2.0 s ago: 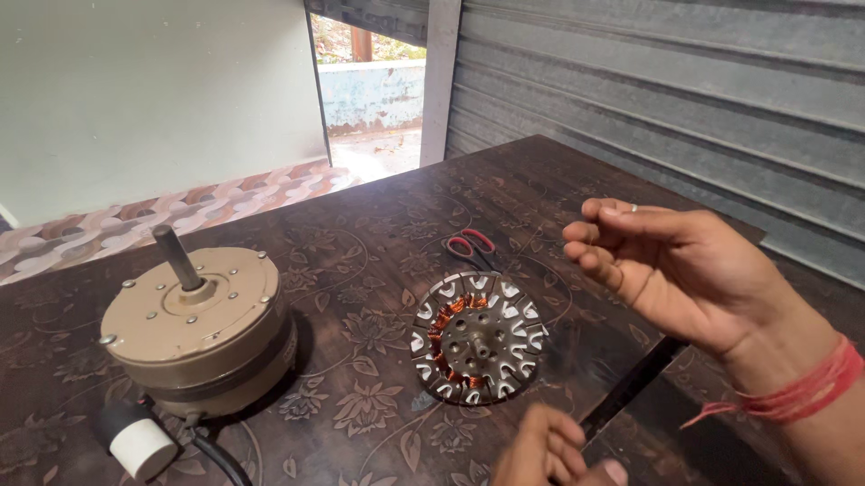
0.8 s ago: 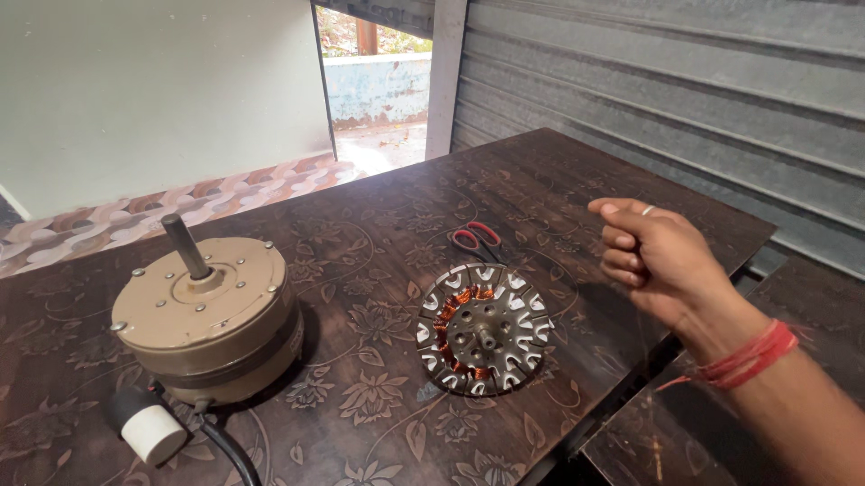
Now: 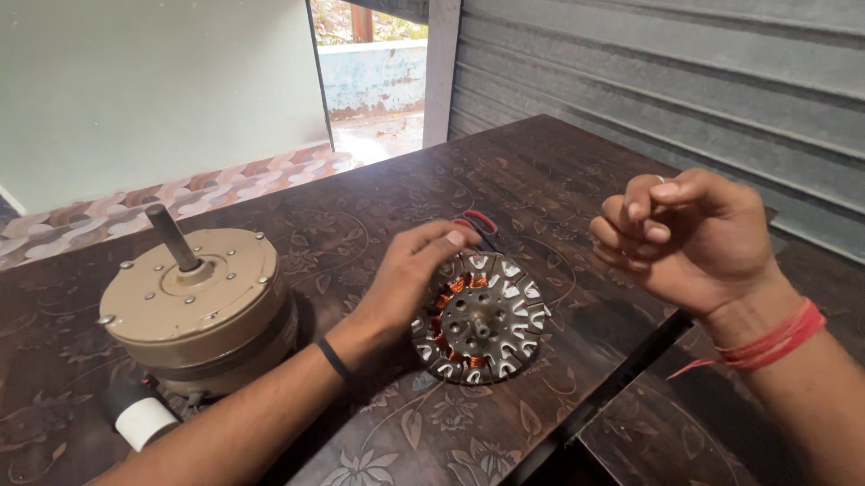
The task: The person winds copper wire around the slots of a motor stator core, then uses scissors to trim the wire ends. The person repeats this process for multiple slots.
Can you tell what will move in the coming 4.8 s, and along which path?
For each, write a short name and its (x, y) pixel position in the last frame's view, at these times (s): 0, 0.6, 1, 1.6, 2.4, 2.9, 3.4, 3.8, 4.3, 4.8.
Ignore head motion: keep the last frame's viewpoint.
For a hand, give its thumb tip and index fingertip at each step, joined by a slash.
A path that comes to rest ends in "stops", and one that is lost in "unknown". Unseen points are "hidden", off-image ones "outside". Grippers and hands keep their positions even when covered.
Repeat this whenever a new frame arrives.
thin copper wire strand: (595, 246) (506, 271) (480, 281) (476, 275) (483, 284) (486, 281) (516, 289) (507, 255) (497, 255) (505, 265)
left hand: (460, 241)/(478, 243) (487, 293)/(488, 257) (467, 275)/(487, 257) (459, 271)/(487, 257) (476, 297)/(488, 263) (473, 278)/(484, 259) (487, 290)/(486, 262) (488, 291)/(487, 250) (479, 293)/(500, 256) (458, 258)/(479, 255)
right hand: (663, 193)/(646, 221) (522, 300)/(503, 263) (494, 322)/(470, 298) (512, 313)/(475, 302) (521, 318)/(487, 291) (507, 315)/(497, 291) (528, 302)/(532, 289) (515, 248)/(519, 231) (506, 236)/(505, 227) (513, 266)/(523, 269)

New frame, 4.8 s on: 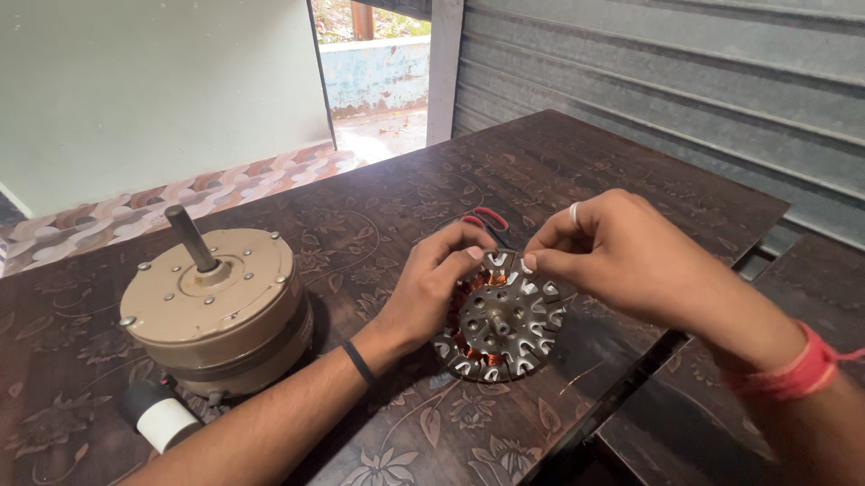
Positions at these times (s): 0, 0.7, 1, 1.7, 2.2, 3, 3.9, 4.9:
thin copper wire strand: (520, 261) (483, 262) (482, 265) (488, 322) (495, 285) hidden (397, 393) (402, 412)
left hand: (473, 253)/(493, 251) (460, 258)/(480, 252) (455, 249)/(467, 254) (485, 264)/(478, 260) (492, 279)/(492, 248) (481, 257)/(473, 228) (515, 278)/(507, 322) (477, 270)/(443, 250)
right hand: (529, 261)/(538, 264) (495, 262)/(488, 248) (490, 266)/(491, 258) (505, 410)/(521, 413) (509, 292)/(504, 275) (506, 280)/(496, 270) (499, 294)/(493, 282) (505, 283)/(501, 236)

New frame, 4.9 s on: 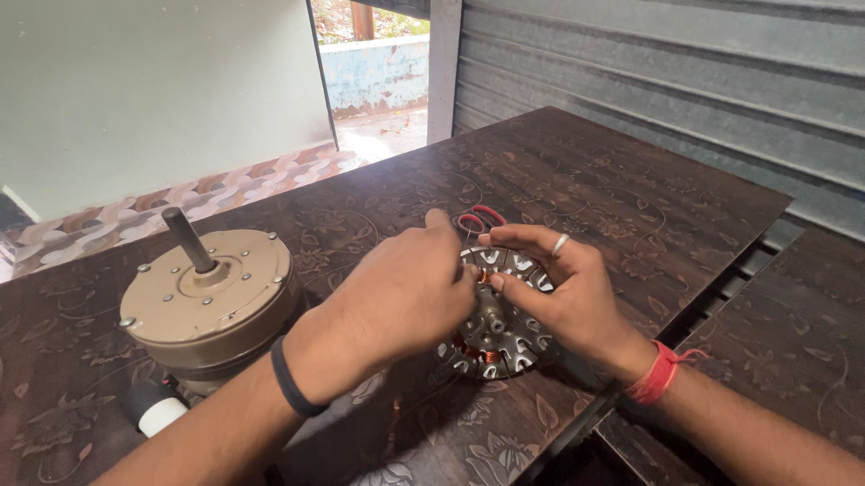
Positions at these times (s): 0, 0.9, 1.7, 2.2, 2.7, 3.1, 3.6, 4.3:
thin copper wire strand: (396, 412) (417, 423) (440, 451) hidden hidden hidden hidden (478, 332)
left hand: (469, 269)/(435, 250) (488, 306)/(462, 326) (469, 380)/(452, 373) (477, 441)/(448, 432) (542, 374)/(459, 384) (496, 360)/(467, 363) outside (462, 202)/(463, 246)
right hand: (498, 281)/(494, 234) (493, 289)/(484, 268) (498, 297)/(488, 275) (496, 294)/(488, 278) (501, 283)/(489, 272) (495, 278)/(486, 271) (498, 281)/(486, 249) (508, 309)/(489, 293)

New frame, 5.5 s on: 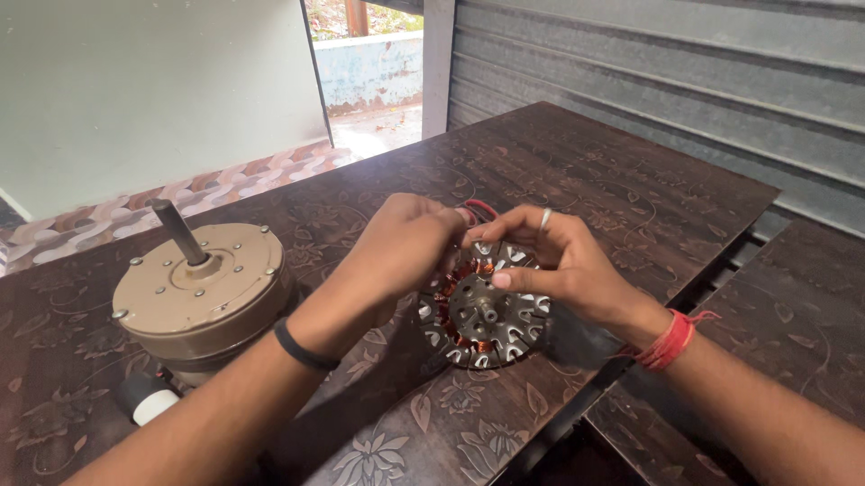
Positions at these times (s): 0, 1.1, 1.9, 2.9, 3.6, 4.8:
round metal stator core with copper coils: (485, 305) (490, 304) (495, 305) (488, 297) (484, 301) (421, 342)
scissors with red and black handles: (480, 212) (480, 212) (480, 212) (480, 212) (480, 212) (494, 241)
left hand: (465, 210)/(462, 254) (474, 266)/(451, 295) (496, 275)/(468, 299) (490, 372)/(472, 367) (450, 201)/(442, 205) (430, 255)/(438, 287)
right hand: (497, 279)/(486, 240) (491, 278)/(481, 235) (492, 272)/(475, 246) (490, 264)/(481, 258) (493, 258)/(482, 257) (533, 277)/(529, 254)

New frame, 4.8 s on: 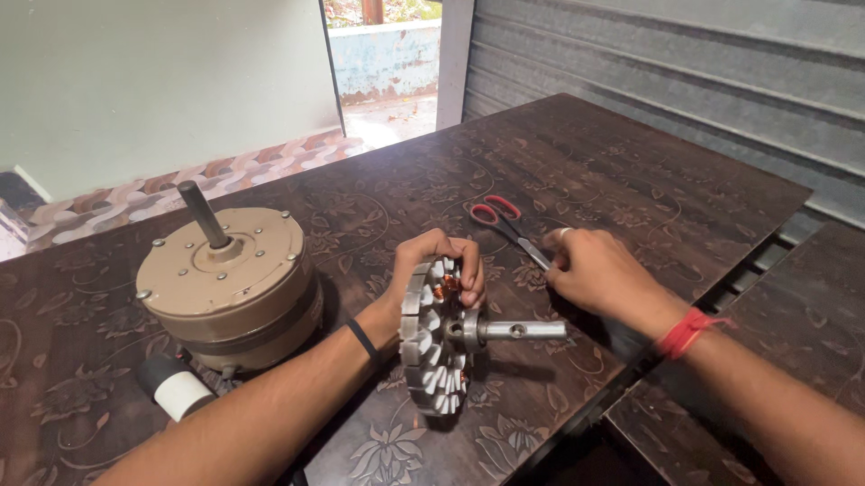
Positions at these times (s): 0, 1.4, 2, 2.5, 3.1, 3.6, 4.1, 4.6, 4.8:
round metal stator core with copper coils: (441, 332) (470, 337) (486, 327) (498, 297) (496, 294) stops
scissors with red and black handles: (514, 234) (588, 177) (608, 172) (549, 199) (527, 228) (539, 215) stops
thin copper wire strand: hidden hidden hidden hidden hidden (548, 371) (548, 371) (536, 313) (531, 292)
left hand: (451, 246)/(459, 278) (465, 248)/(464, 275) (449, 237)/(448, 270) (444, 217)/(444, 265) (461, 220)/(473, 219) (482, 239)/(492, 233) (479, 237)/(494, 230) (492, 245)/(492, 230) (498, 253)/(491, 230)
right hand: (552, 272)/(548, 248) (518, 238)/(513, 249) (571, 202)/(557, 211) (569, 241)/(571, 228) (555, 262)/(560, 244) (546, 266)/(528, 248) (510, 294)/(489, 271) (505, 286)/(502, 266) (515, 281)/(514, 267)

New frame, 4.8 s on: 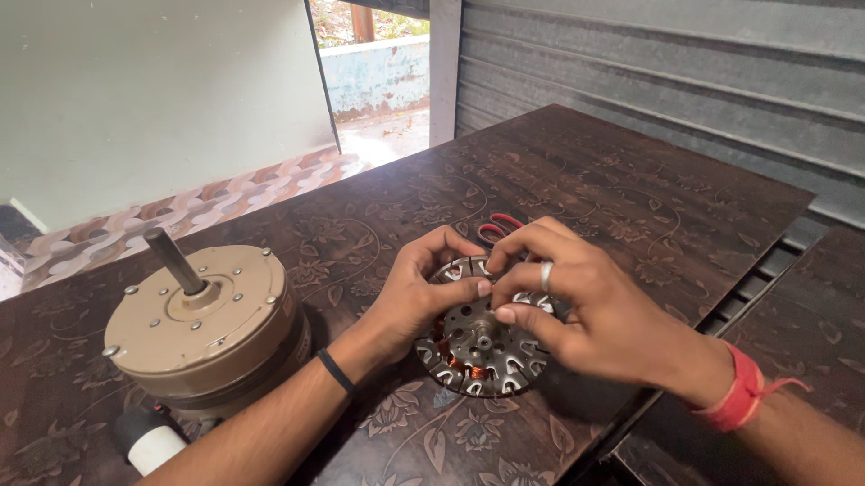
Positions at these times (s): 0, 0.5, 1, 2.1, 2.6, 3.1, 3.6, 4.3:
round metal stator core with copper coils: (482, 327) (487, 328) (488, 327) (496, 336) (496, 336) (496, 336) (503, 331) (509, 326)
thin copper wire strand: (512, 348) (499, 291) (501, 273) (500, 271) (489, 260) (448, 413) (470, 406) (496, 292)
left hand: (485, 285)/(478, 260) (488, 289)/(480, 261) (487, 298)/(482, 260) (502, 240)/(498, 289) (479, 249)/(472, 309) (492, 275)/(472, 339) (496, 286)/(474, 318) (509, 301)/(481, 338)
right hand: (503, 320)/(501, 304) (509, 290)/(511, 285) (512, 276)/(507, 266) (525, 268)/(513, 259) (518, 259)/(511, 257) (523, 254)/(515, 244) (527, 266)/(509, 259) (514, 284)/(500, 272)

